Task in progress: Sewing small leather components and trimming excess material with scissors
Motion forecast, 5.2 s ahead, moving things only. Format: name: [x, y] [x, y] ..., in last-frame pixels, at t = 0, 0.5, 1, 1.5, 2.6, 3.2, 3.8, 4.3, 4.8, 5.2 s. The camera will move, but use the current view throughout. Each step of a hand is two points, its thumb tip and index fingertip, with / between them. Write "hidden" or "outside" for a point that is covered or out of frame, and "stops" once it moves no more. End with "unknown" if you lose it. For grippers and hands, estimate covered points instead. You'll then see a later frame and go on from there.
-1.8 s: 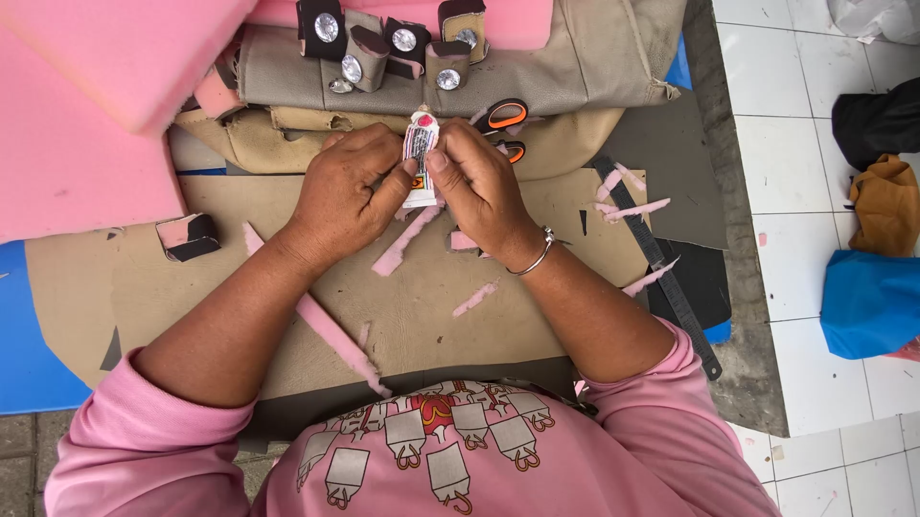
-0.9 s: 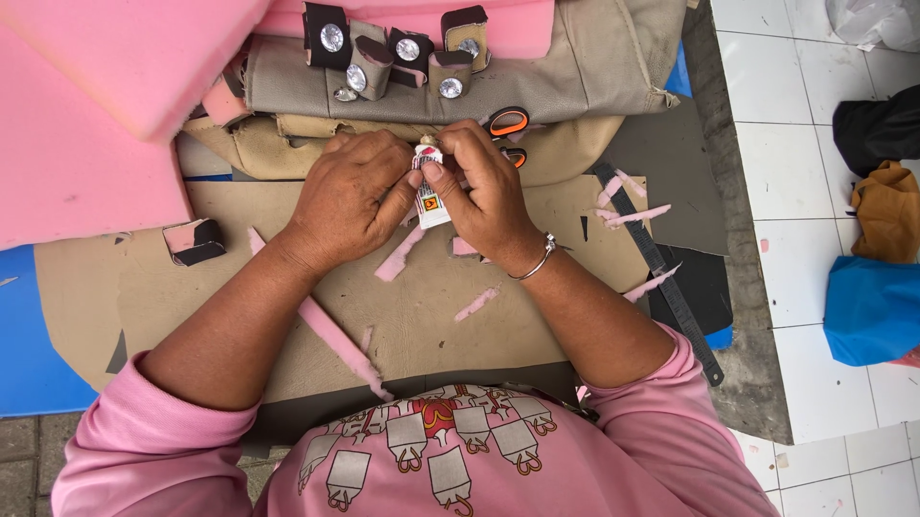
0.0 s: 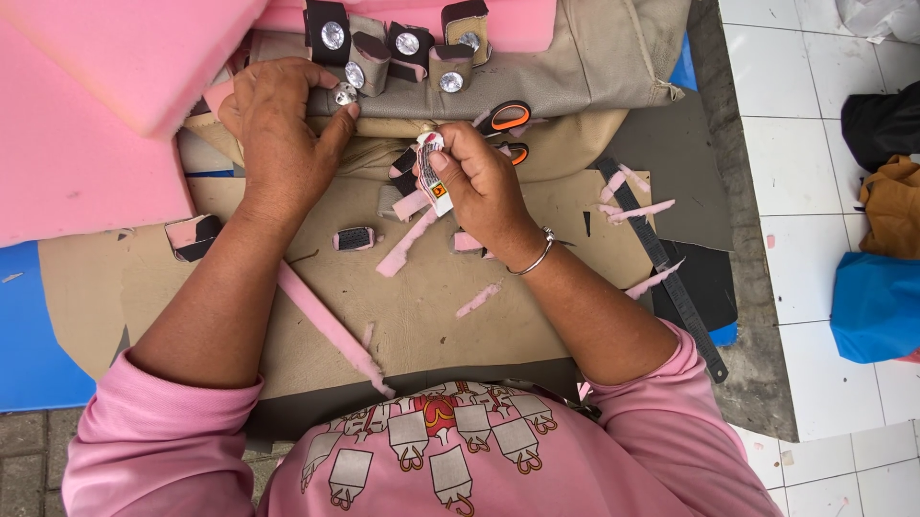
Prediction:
small white glue tube: [434, 172] [443, 165] [427, 158] [437, 158] [456, 188] [463, 183] [458, 186] [454, 184] [454, 179] [461, 175]
round rhinestone button: [345, 95] [411, 140] [415, 143] [428, 145] [418, 155] [421, 149] stops
left hand: [354, 110]/[332, 83] [409, 152]/[406, 128] [410, 146]/[410, 130] [430, 171]/[425, 141] [415, 170]/[416, 140] [416, 163]/[422, 138] [425, 164]/[421, 135] [427, 159]/[421, 131] stops
right hand: [435, 153]/[430, 160] [419, 158]/[425, 160] [423, 155]/[426, 168] [434, 154]/[436, 172] [445, 153]/[437, 184] [448, 148]/[447, 179] [444, 149]/[438, 177] [444, 151]/[431, 166] [440, 151]/[441, 169] [446, 132]/[446, 171]

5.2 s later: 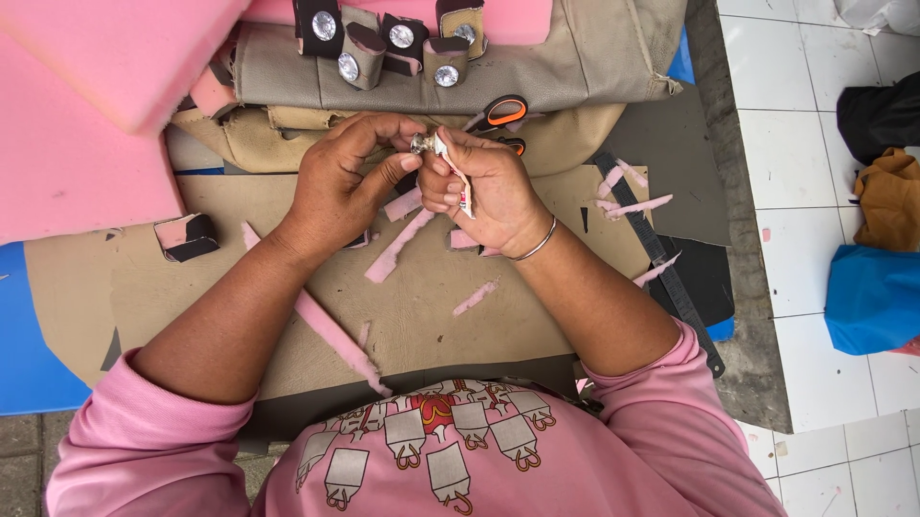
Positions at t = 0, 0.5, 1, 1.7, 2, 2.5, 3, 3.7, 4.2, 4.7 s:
small white glue tube: [456, 172] [477, 159] [585, 75] [567, 183] stops
round rhinestone button: [418, 144] [415, 141] [386, 112] [381, 112] [385, 116] [403, 139] [412, 145] [409, 142] [413, 135] [376, 123]
black leather-wrapped foam piece: hidden [406, 170] [406, 170] [394, 173] [400, 154] [412, 137] [406, 134] [404, 135] [406, 135] [371, 126]
left hand: [421, 153]/[418, 129] [417, 155]/[413, 131] [388, 131]/[387, 98] [382, 125]/[382, 95] [387, 131]/[386, 96] [412, 152]/[399, 124] [417, 152]/[415, 126] [416, 156]/[404, 123] [405, 151]/[394, 106] [379, 128]/[355, 77]
right hand: [440, 128]/[441, 167] [471, 114]/[461, 144] [598, 76]/[595, 38] [428, 167]/[382, 130] [417, 160]/[418, 134] [434, 134]/[426, 115] [432, 134]/[424, 114] [427, 140]/[421, 117] [425, 136]/[424, 118] [518, 84]/[506, 58]

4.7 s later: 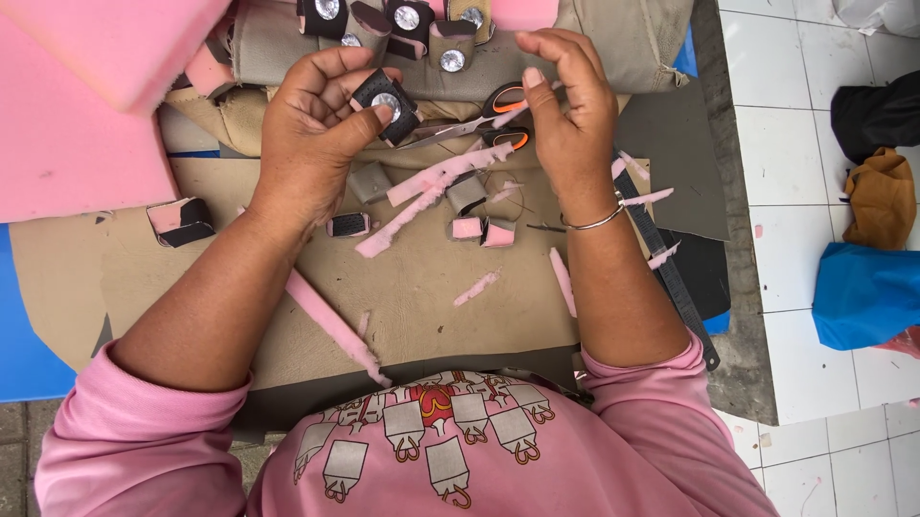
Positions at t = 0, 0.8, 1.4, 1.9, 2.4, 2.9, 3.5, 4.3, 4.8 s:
round rhinestone button: [385, 106] [382, 94] [496, 71] [480, 66] outside outside outside outside outside
black leather-wrapped foam piece: [385, 108] [385, 95] [502, 67] [483, 53] outside outside outside outside outside
long needle with thread: [543, 88] [448, 98] outside outside outside outside outside outside outside
wide pink foam strip: [447, 172] [437, 127] [471, 216] stops
left hand: [389, 112]/[365, 58] [379, 97]/[367, 57] [495, 82]/[527, 2] [479, 85]/[505, 8] outside outside outside outside outside
right hand: [532, 69]/[521, 42] [472, 101]/[467, 103] outside outside outside outside outside outside outside

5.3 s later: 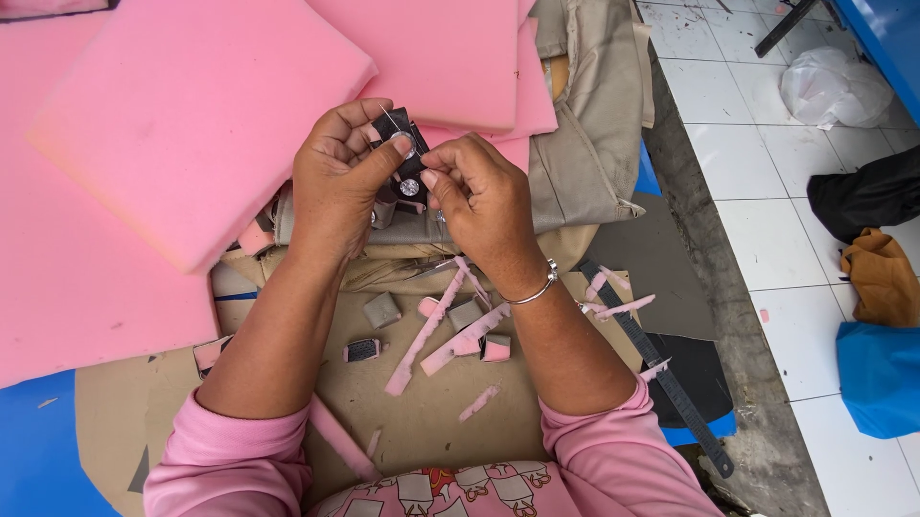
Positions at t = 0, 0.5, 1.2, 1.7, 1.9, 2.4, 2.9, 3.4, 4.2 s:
round rhinestone button: [402, 145] [392, 127] [411, 153] [449, 197] [446, 191] [457, 210] [447, 220] [439, 216] [383, 120]
black leather-wrapped foam piece: [400, 141] [390, 121] [410, 151] [445, 189] [441, 184] [453, 202] [444, 211] [435, 207] [383, 120]
long needle with thread: [401, 134] [390, 113] [420, 141] [470, 148] [464, 139] [511, 98] [596, 84] [722, 70] [435, 149]
left hand: [411, 140]/[388, 106] [391, 123]/[369, 97] [416, 152]/[406, 123] [453, 199]/[447, 167] [452, 193]/[445, 155] [465, 212]/[460, 185] [451, 222]/[455, 196] [431, 227]/[446, 199] [375, 120]/[365, 102]
right hand: [433, 166]/[427, 161] [439, 162]/[416, 140] [466, 140]/[460, 135] [460, 144]/[471, 139] [458, 155]/[452, 141] [499, 114]/[499, 118] [587, 94]/[584, 102] [688, 93]/[686, 102] [459, 169]/[451, 139]

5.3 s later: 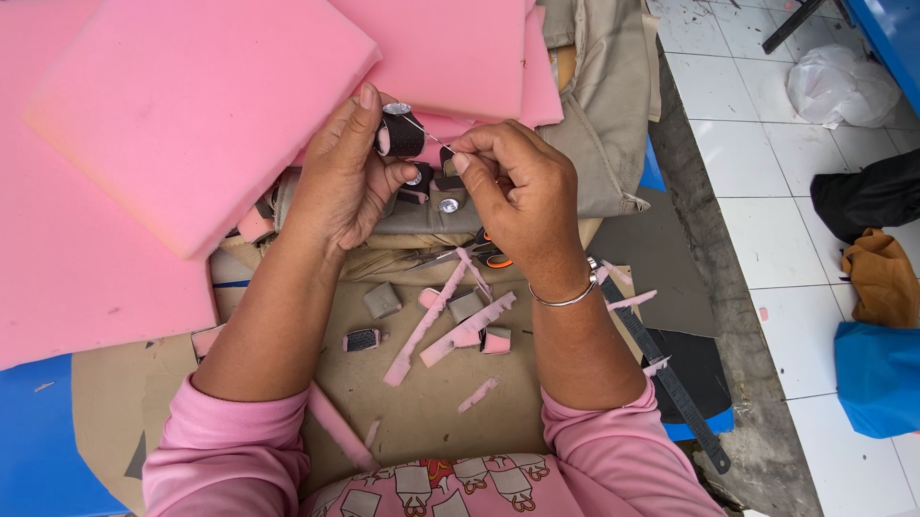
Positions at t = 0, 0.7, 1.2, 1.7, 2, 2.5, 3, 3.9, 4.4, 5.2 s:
round rhinestone button: [397, 108] [407, 109] [424, 128] [410, 118] [424, 126] [421, 128] [425, 129] [469, 193] [468, 185] [456, 176]
black leather-wrapped foam piece: [401, 132] [412, 133] [420, 124] [408, 114] [421, 120] [418, 124] [422, 126] [465, 186] [464, 179] [454, 169]
long needle with thread: [428, 135] [437, 138] [413, 115] [409, 114] [408, 101] [405, 103] [401, 104] [476, 147] [477, 119] [563, 78]
left hand: [373, 89]/[403, 95] [390, 102]/[391, 106] [430, 140]/[404, 100] [400, 106]/[388, 85] [421, 117]/[407, 98] [416, 116]/[406, 100] [420, 120]/[409, 102] [465, 194]/[459, 160] [474, 186]/[465, 147] [460, 176]/[447, 150]
right hand: [463, 154]/[461, 157] [466, 150]/[460, 152] [442, 146]/[449, 147] [446, 148]/[440, 135] [446, 145]/[442, 143] [445, 157]/[436, 144] [447, 149]/[438, 144] [478, 127]/[477, 130] [460, 142]/[463, 148] [552, 99]/[550, 108]

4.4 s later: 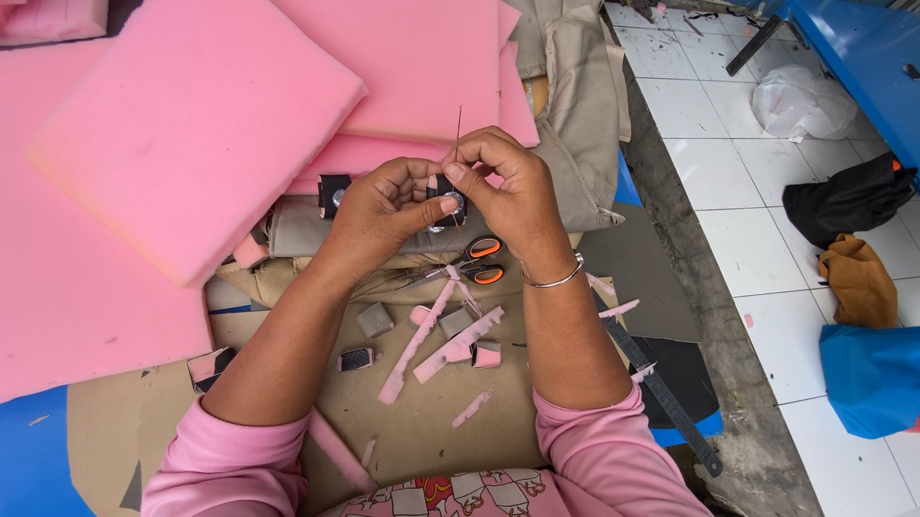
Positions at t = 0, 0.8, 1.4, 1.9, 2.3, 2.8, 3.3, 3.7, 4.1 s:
round rhinestone button: [453, 204] [441, 196] [393, 147] stops
black leather-wrapped foam piece: [448, 198] [439, 189] [390, 147] stops
long needle with thread: [457, 144] [532, 104] [422, 173] [411, 166] stops
left hand: [458, 204]/[448, 169] [445, 196]/[432, 172] [385, 144]/[370, 132] [367, 129]/[367, 134] stops
right hand: [443, 165]/[446, 169] [523, 123]/[522, 131] [455, 179]/[434, 173] [458, 178]/[431, 166] [460, 181]/[432, 170] [459, 174]/[439, 164] stops

